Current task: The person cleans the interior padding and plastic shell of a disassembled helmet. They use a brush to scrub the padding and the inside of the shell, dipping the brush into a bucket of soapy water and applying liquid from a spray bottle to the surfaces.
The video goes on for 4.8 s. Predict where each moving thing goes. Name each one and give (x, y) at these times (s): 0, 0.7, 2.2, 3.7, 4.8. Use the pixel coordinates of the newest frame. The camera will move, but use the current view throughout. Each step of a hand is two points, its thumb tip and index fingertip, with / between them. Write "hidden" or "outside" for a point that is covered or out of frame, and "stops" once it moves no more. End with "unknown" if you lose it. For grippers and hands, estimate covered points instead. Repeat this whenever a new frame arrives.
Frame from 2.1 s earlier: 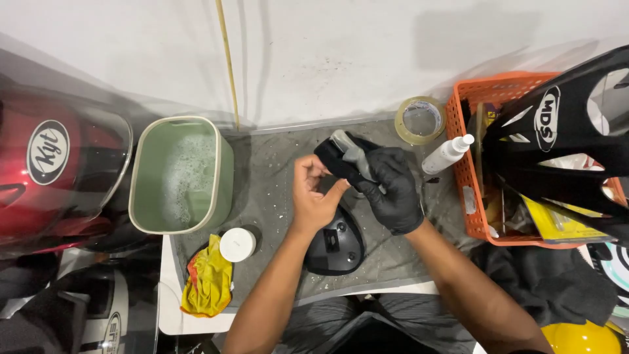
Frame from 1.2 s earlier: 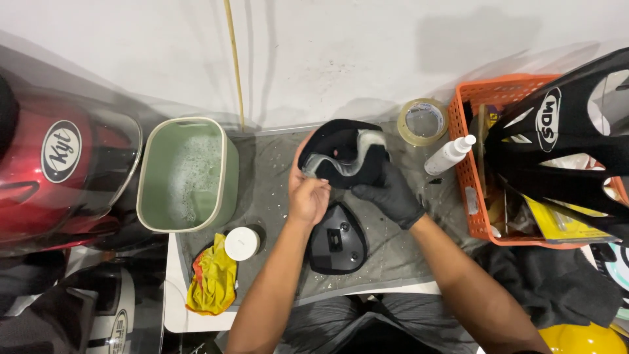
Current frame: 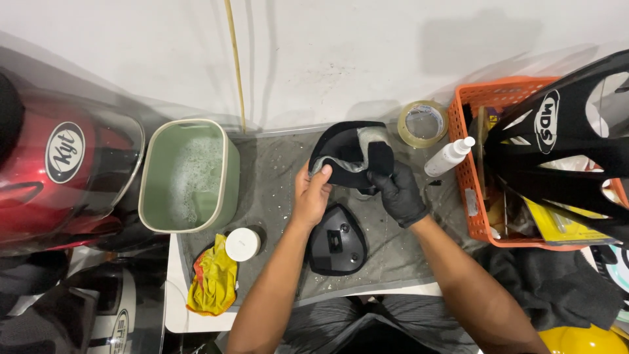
black and gray curved helmet padding: (354, 169) (344, 169) (366, 160) stops
black plastic cheek pad shell: (339, 141) (329, 142) (348, 160) stops
left hand: (330, 163)/(330, 168) (316, 161)/(300, 135) (356, 197)/(332, 186) (361, 195)/(341, 167) (341, 175)/(340, 159)
right hand: (373, 169)/(368, 175) (351, 187)/(387, 135) (374, 172)/(373, 166) (364, 181)/(371, 171) (359, 182)/(365, 177)

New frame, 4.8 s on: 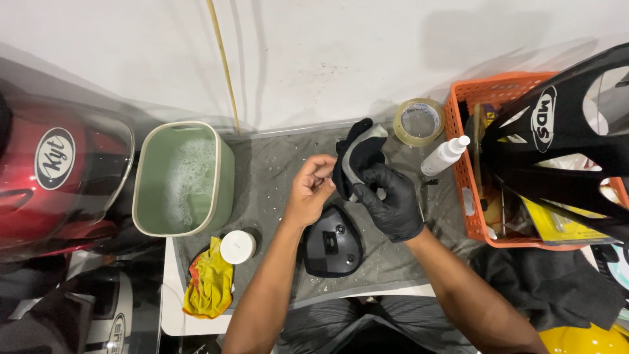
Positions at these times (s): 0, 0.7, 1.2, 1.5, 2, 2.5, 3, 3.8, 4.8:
black and gray curved helmet padding: (362, 157) (361, 158) (345, 157) (343, 171) (349, 179) (340, 160) (338, 158) (363, 181) (356, 181)
black plastic cheek pad shell: (343, 160) (342, 161) (327, 152) (328, 179) (325, 171) (322, 163) (319, 163) (341, 182) (336, 189)
left hand: (335, 178)/(334, 161) (338, 178)/(335, 161) (340, 178)/(320, 165) (350, 186)/(332, 147) (354, 184)/(345, 180) (359, 196)/(303, 132) (346, 194)/(301, 130) (366, 219)/(352, 153) (362, 204)/(345, 169)
right hand: (353, 185)/(359, 179) (358, 181)/(362, 178) (346, 187)/(354, 164) (356, 179)/(354, 160) (353, 180)/(352, 166) (337, 192)/(352, 160) (353, 186)/(359, 164) (355, 172)/(347, 153) (334, 192)/(343, 181)

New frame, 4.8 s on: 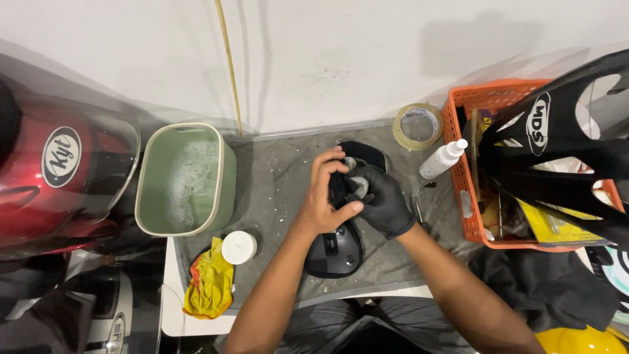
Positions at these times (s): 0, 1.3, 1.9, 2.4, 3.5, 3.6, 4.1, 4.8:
black and gray curved helmet padding: (358, 183) (364, 207) (400, 206) (396, 213) (335, 188) (335, 189) (340, 189) (347, 183)
black plastic cheek pad shell: (339, 190) (328, 201) (313, 181) (295, 160) stops
left hand: (364, 205)/(347, 171) (317, 197)/(316, 190) (285, 169)/(281, 148) (384, 212)/(386, 197) (341, 183)/(321, 174) (342, 181)/(322, 173) (336, 178)/(317, 178) (332, 172)/(319, 168)
right hand: (336, 193)/(344, 182) (343, 187)/(338, 172) (388, 167)/(380, 160) (393, 159)/(386, 146) (366, 176)/(369, 157) (365, 174)/(370, 152) (365, 172)/(364, 156) (401, 160)/(397, 151)

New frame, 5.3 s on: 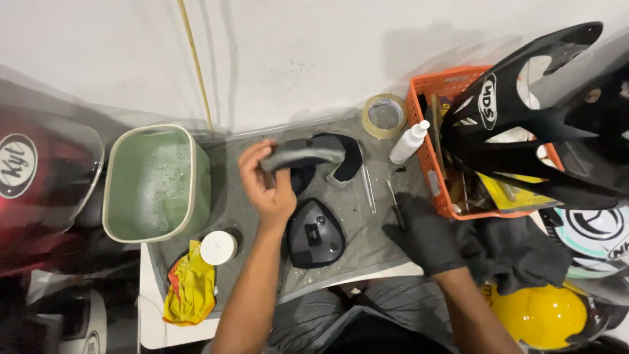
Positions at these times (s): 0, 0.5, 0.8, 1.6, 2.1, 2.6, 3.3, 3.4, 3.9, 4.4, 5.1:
black and gray curved helmet padding: (303, 153) (295, 167) (307, 157) (313, 159) (320, 166) (322, 163) (321, 163) (321, 163) (320, 149) (315, 163) (310, 149)
black-handled screwdriver: (396, 206) (395, 187) (345, 142) (334, 159) (338, 166) (336, 159) (335, 164) (335, 164) (336, 159) (330, 164) (326, 145)
left hand: (281, 156)/(270, 150) (252, 162)/(254, 152) (290, 155)/(287, 157) (292, 152)/(303, 158) (297, 152)/(308, 161) (296, 150)/(304, 155) (298, 147)/(306, 157) (304, 150)/(307, 159) (307, 154)/(307, 155) (284, 147)/(304, 154) (301, 135)/(305, 150)
right hand: (386, 229)/(394, 198) (406, 195)/(387, 184) (350, 154)/(330, 131) (349, 168)/(325, 141) (357, 176)/(334, 146) (349, 176)/(328, 151) (354, 180)/(331, 146) (355, 178)/(331, 145) (346, 177)/(326, 153) (348, 181)/(324, 146) (327, 150)/(308, 146)

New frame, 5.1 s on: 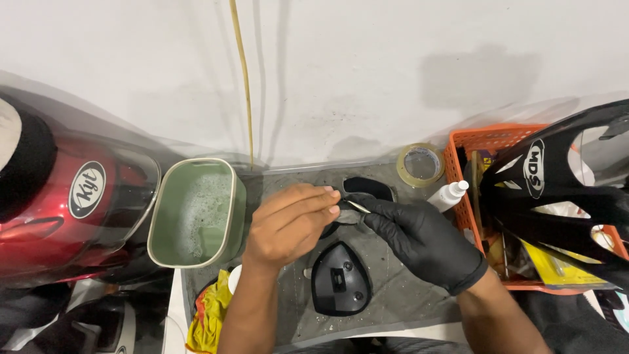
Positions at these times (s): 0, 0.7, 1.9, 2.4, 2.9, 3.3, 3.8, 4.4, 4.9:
black and gray curved helmet padding: (346, 211) (342, 196) (299, 182) (291, 201) (274, 213) stops
black plastic cheek pad shell: hidden hidden (314, 216) (341, 211) (330, 216) (314, 190) (320, 178) (331, 182) (323, 214)
black-handled screwdriver: (362, 209) (396, 186) (361, 244) stops
clear toothbrush: (396, 254) (396, 254) (396, 254) (396, 254) (396, 254) (396, 254) (221, 216) (220, 212) (220, 209)
left hand: (339, 198)/(341, 213) (323, 193)/(311, 154) (278, 186)/(279, 166) (282, 198)/(285, 190) (327, 220)/(316, 198) (312, 191)/(301, 182) (303, 188)/(295, 176) (311, 188)/(311, 178) (310, 199)/(316, 191)
right hand: (362, 210)/(343, 201) (375, 210)/(380, 202) (324, 217)/(342, 211) (346, 200)/(362, 193) (384, 209)/(387, 197) (395, 240)/(410, 194) (264, 223)/(243, 200) (209, 215)/(217, 213) (253, 196)/(262, 197)

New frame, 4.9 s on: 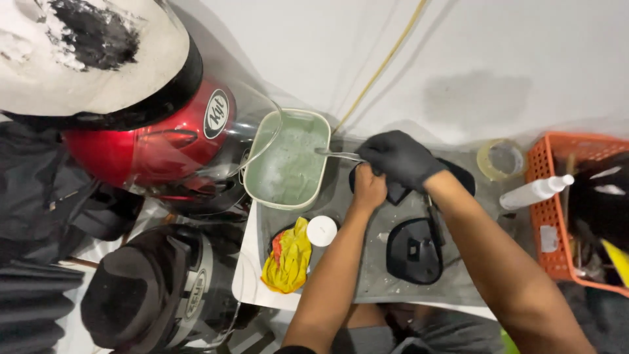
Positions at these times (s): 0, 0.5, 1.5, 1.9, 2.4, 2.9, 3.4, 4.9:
black plastic cheek pad shell: (396, 187) (396, 170) (392, 170) (394, 171) (392, 173) (390, 169) (386, 167) (398, 177)
clear toothbrush: (340, 154) (439, 158) (465, 165) (459, 168) (442, 181) (434, 194) (448, 173) (466, 176)
left hand: (386, 171)/(393, 164) (371, 159)/(380, 149) (393, 169)/(384, 159) (396, 169)/(386, 159) (375, 167)/(373, 168) (375, 165)/(373, 166) (370, 164)/(370, 165) (384, 169)/(386, 165)
right hand: (357, 152)/(359, 156) (454, 176)/(446, 168) (457, 190)/(456, 177) (451, 190)/(451, 178) (439, 202)/(436, 190) (434, 211)/(428, 199) (448, 197)/(445, 183) (452, 195)/(454, 179)

